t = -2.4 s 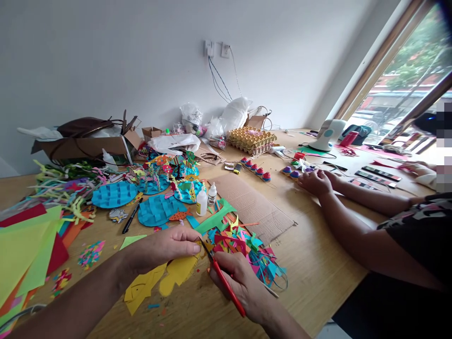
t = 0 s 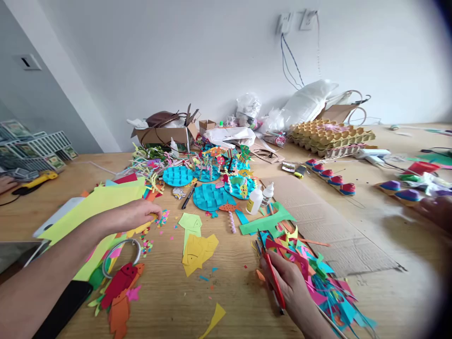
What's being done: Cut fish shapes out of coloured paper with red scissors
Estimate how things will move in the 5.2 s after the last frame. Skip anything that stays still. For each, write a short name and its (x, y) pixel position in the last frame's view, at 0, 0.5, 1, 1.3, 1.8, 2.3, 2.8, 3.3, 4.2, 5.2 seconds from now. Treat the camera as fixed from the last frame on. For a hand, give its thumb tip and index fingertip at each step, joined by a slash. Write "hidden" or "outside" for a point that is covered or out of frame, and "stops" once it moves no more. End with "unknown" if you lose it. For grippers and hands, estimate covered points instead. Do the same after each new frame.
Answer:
red-handled scissors: (271, 271) (270, 273) (250, 282) (268, 279) (332, 277) (329, 281) (266, 282) (264, 284) (252, 230) (240, 244)
small yellow paper fish cutout: (141, 226) (115, 267) (115, 273) stops
yellow paper with drawn fish outlines: (198, 251) (198, 251) (198, 251) (198, 251) (198, 251) (198, 251) (198, 251) (200, 252) (212, 238) (210, 242)
thin yellow paper offcut: (215, 318) (215, 318) (215, 318) (222, 311) (270, 276) (270, 274) hidden hidden hidden hidden
left hand: (157, 217)/(161, 225) (128, 252)/(134, 264) unknown
right hand: (259, 257)/(268, 278) (255, 261)/(266, 279) (249, 284)/(252, 287) (261, 278)/(266, 285) (304, 269)/(309, 275) (303, 275)/(308, 284) (257, 278)/(265, 291) (256, 284)/(263, 294) (235, 235)/(242, 228) (222, 252)/(230, 243)

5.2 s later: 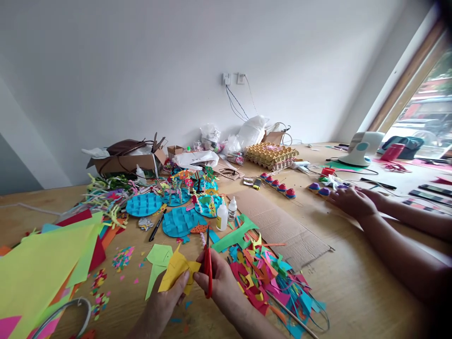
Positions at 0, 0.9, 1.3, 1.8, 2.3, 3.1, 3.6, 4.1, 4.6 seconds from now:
red-handled scissors: (208, 263) (215, 255) (216, 253) (217, 256) (202, 283) (201, 291) stops
yellow paper with drawn fish outlines: (178, 269) (168, 264) (176, 264) (176, 266) (166, 255) (165, 261) (166, 261) (164, 257) (164, 255)
left hand: (194, 267)/(185, 284) (189, 263)/(182, 272) (198, 264)/(191, 276) (195, 267)/(186, 281) (185, 249)/(177, 264) (185, 254)/(182, 278) (184, 254)/(181, 278) (183, 252)/(180, 275) (184, 252)/(182, 269)
right hand: (189, 276)/(200, 265) (197, 264)/(205, 257) (199, 262)/(205, 254) (202, 261)/(204, 260) (192, 279)/(199, 295) (187, 280)/(183, 300) (189, 276)/(183, 298) (188, 282)/(194, 303) (187, 281)/(199, 303)

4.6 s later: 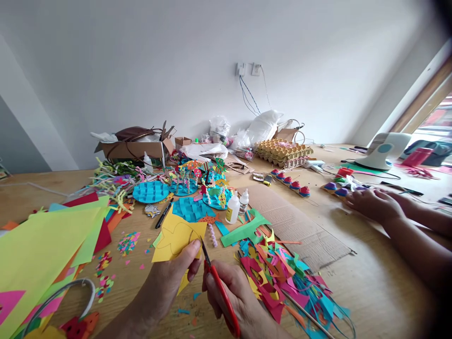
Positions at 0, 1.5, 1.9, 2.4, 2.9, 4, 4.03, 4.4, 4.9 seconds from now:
left hand: (198, 239)/(195, 257) (198, 239)/(198, 250) (196, 239)/(195, 250) (200, 244)/(202, 248) (199, 243)/(201, 247) (197, 242)/(198, 255) stops

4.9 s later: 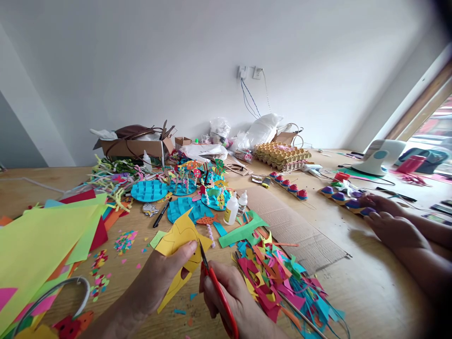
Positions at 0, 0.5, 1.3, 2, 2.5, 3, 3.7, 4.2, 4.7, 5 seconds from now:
left hand: (195, 240)/(197, 253) (195, 242)/(197, 251) (200, 245)/(203, 253) (196, 241)/(199, 250) (196, 243)/(201, 252) (197, 243)/(201, 250) (200, 246)/(208, 247) (198, 242)/(206, 243) stops

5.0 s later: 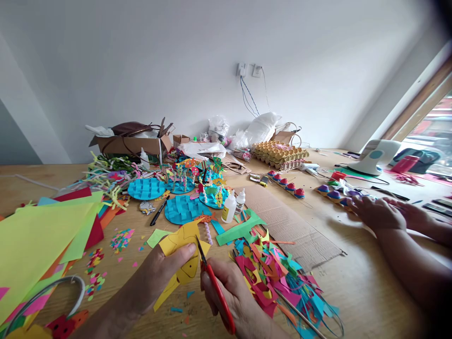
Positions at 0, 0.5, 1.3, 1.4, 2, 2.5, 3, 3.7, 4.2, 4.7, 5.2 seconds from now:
red-handled scissors: (212, 277) (211, 278) (212, 278) (212, 279) (211, 281) (210, 284) (209, 288) (213, 276) (211, 280) (209, 284) (209, 285)
yellow paper with drawn fish outlines: (184, 244) (184, 243) (184, 244) (184, 245) (177, 260) (175, 267) (173, 270) (176, 259) (182, 241) stops
left hand: (197, 242)/(206, 241) (196, 241)/(207, 237) (198, 242)/(208, 233) (198, 242)/(209, 235) (192, 246)/(203, 243) (190, 254)/(195, 261) (185, 260)/(192, 265) (187, 248)/(188, 255) (195, 241)/(192, 261) stops
right hand: (203, 268)/(208, 297) (197, 272)/(208, 299) (203, 270)/(209, 299) (204, 270)/(208, 300) (198, 275)/(211, 299) (196, 281)/(209, 299) (195, 285)/(210, 303) (199, 267)/(208, 295) (203, 268)/(201, 295) (198, 273)/(204, 299) (195, 276)/(203, 297)

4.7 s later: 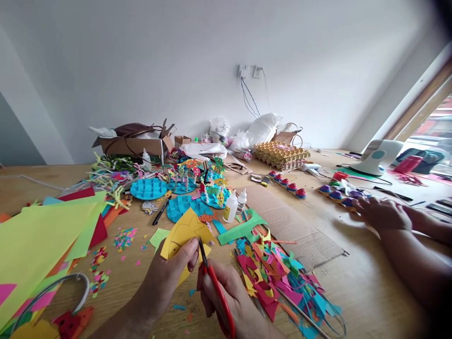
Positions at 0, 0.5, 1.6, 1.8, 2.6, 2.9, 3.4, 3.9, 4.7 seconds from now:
red-handled scissors: (212, 281) (211, 282) (212, 277) (212, 277) (212, 277) (212, 277) (211, 278) (208, 280) (220, 286)
yellow paper with drawn fish outlines: (184, 238) (184, 237) (184, 237) (184, 237) (184, 239) (184, 240) (183, 243) (174, 258) (185, 262)
left hand: (196, 238)/(192, 259) (195, 238)/(193, 259) (194, 237)/(190, 260) (194, 237)/(190, 257) (192, 236)/(185, 261) (194, 239)/(187, 262) (194, 239)/(186, 263) (184, 230)/(187, 233) (196, 242)/(193, 240)
right hand: (201, 269)/(207, 296) (198, 273)/(205, 294) (200, 268)/(212, 296) (203, 267)/(211, 297) (199, 273)/(212, 297) (199, 271)/(212, 293) (200, 271)/(212, 295) (194, 276)/(215, 292) (205, 263)/(206, 300)

